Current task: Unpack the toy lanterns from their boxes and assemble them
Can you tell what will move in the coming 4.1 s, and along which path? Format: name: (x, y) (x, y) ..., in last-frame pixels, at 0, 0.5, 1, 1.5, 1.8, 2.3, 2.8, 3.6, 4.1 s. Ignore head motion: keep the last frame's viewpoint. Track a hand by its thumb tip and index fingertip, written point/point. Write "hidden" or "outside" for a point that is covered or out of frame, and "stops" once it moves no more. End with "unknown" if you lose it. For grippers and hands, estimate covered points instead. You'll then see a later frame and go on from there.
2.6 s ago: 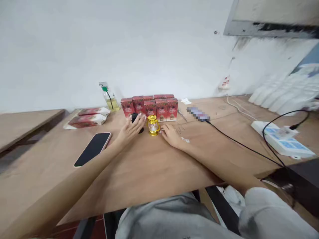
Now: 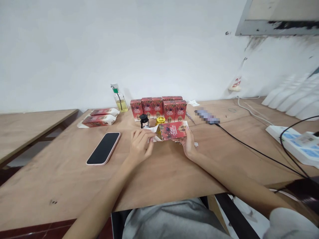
red lantern box: (172, 131) (167, 135) (164, 136) (188, 111) (189, 111) (187, 122) (179, 129) (175, 125) (175, 123)
gold toy lantern: hidden hidden hidden (140, 128) (144, 135) (142, 133) (139, 135) stops
left hand: (151, 139)/(155, 138) (155, 142)/(154, 135) (152, 138)/(150, 134) (128, 121)/(123, 124) (145, 128)/(139, 124) (143, 133)/(142, 121) (169, 148)/(162, 135) (169, 147)/(167, 142) (169, 152)/(166, 152)
right hand: (187, 126)/(180, 127) (183, 131)/(180, 123) (179, 133)/(178, 121) (198, 119)/(195, 118) (187, 124)/(187, 120) (178, 132)/(174, 124) (170, 145)/(167, 132) (176, 137)/(174, 128) (180, 129)/(178, 127)

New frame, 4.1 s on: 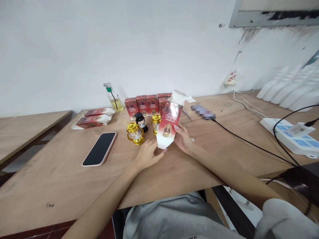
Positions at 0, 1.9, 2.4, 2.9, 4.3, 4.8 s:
red lantern box: (169, 120) (96, 127) (88, 128) stops
gold toy lantern: (135, 133) (135, 133) (135, 133) (135, 136) (151, 152) (142, 141)
left hand: (165, 150)/(162, 149) (94, 131)/(81, 121) (117, 133)/(113, 121) (142, 141)/(136, 131) (147, 143)/(146, 148) (137, 136)/(138, 139)

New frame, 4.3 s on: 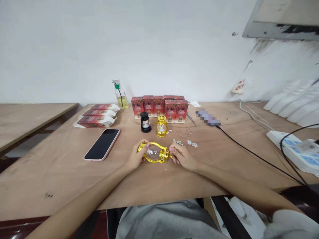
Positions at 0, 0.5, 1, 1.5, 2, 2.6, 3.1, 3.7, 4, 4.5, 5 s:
gold toy lantern: (154, 153) (146, 141) (141, 135) (142, 136) (141, 135) (148, 134) (159, 151) (159, 152) (159, 151) (159, 151) (157, 148)
left hand: (150, 143)/(149, 148) (141, 135)/(142, 138) (136, 133)/(135, 133) (137, 134)/(138, 133) (135, 133)/(136, 132) (156, 141)/(149, 129) (162, 154)/(165, 145) (162, 155)/(165, 146) (162, 155)/(165, 144) (163, 155)/(165, 144) (159, 151)/(162, 140)
right hand: (170, 148)/(172, 155) (201, 117)/(196, 122) (192, 129)/(192, 130) (193, 130)/(192, 130) (195, 132)/(194, 132) (184, 134)/(184, 131) (164, 155)/(164, 153) (166, 154)/(164, 154) (166, 153)/(166, 154) (167, 152)/(167, 154) (174, 140)/(174, 142)

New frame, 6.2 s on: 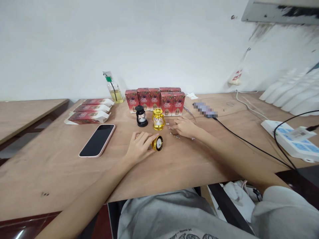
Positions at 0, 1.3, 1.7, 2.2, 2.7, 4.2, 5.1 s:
right hand: (176, 128)/(169, 128) (163, 141)/(161, 142) (157, 142)/(157, 139) (158, 145)/(160, 141) (160, 141)/(163, 140) (154, 153)/(159, 142) (155, 154)/(160, 143)

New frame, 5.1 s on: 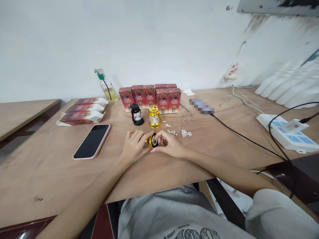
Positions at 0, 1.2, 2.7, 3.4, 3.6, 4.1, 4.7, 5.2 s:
gold toy lantern: (150, 139) (149, 139) (149, 138) (140, 134) (137, 132) (129, 127) (120, 126) (121, 119)
left hand: (152, 142)/(153, 133) (152, 141)/(152, 132) (151, 140)/(151, 131) (148, 137)/(157, 131) (147, 136)/(155, 130) (143, 136)/(151, 129) (135, 133)/(144, 123) (136, 127)/(144, 120)
right hand: (151, 153)/(156, 141) (151, 151)/(155, 140) (152, 149)/(156, 139) (155, 147)/(156, 140) (154, 149)/(152, 138) (152, 149)/(146, 144) (161, 136)/(160, 138) (156, 142)/(151, 140)

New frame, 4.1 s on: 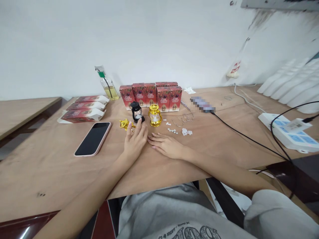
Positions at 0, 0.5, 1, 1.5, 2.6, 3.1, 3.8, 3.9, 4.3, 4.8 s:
gold toy lantern: (130, 125) (121, 124) (120, 116) (126, 117) (133, 112) (135, 109) (132, 113) stops
black toy lantern: (138, 113) (138, 113) (138, 113) (138, 113) (138, 113) (138, 113) (147, 110) stops
red lantern box: (163, 100) (163, 100) (163, 100) (163, 100) (163, 100) (163, 100) (162, 97) (162, 97) (162, 97) (159, 91)
left hand: (144, 134)/(151, 127) (136, 131)/(145, 121) (136, 125)/(144, 118) (136, 125)/(127, 116) (142, 120)/(136, 110) (146, 121)/(138, 106) (150, 109)/(153, 100) (149, 108)/(153, 103) (150, 107)/(150, 102) (150, 135)/(154, 131)
right hand: (153, 147)/(146, 142) (162, 134)/(161, 136) (156, 140)/(152, 138) (149, 139)/(150, 130) (153, 138)/(152, 132) (157, 131)/(153, 127) (166, 98)/(161, 92) (166, 99)/(161, 95) (162, 100)/(158, 88) (164, 95)/(163, 78)

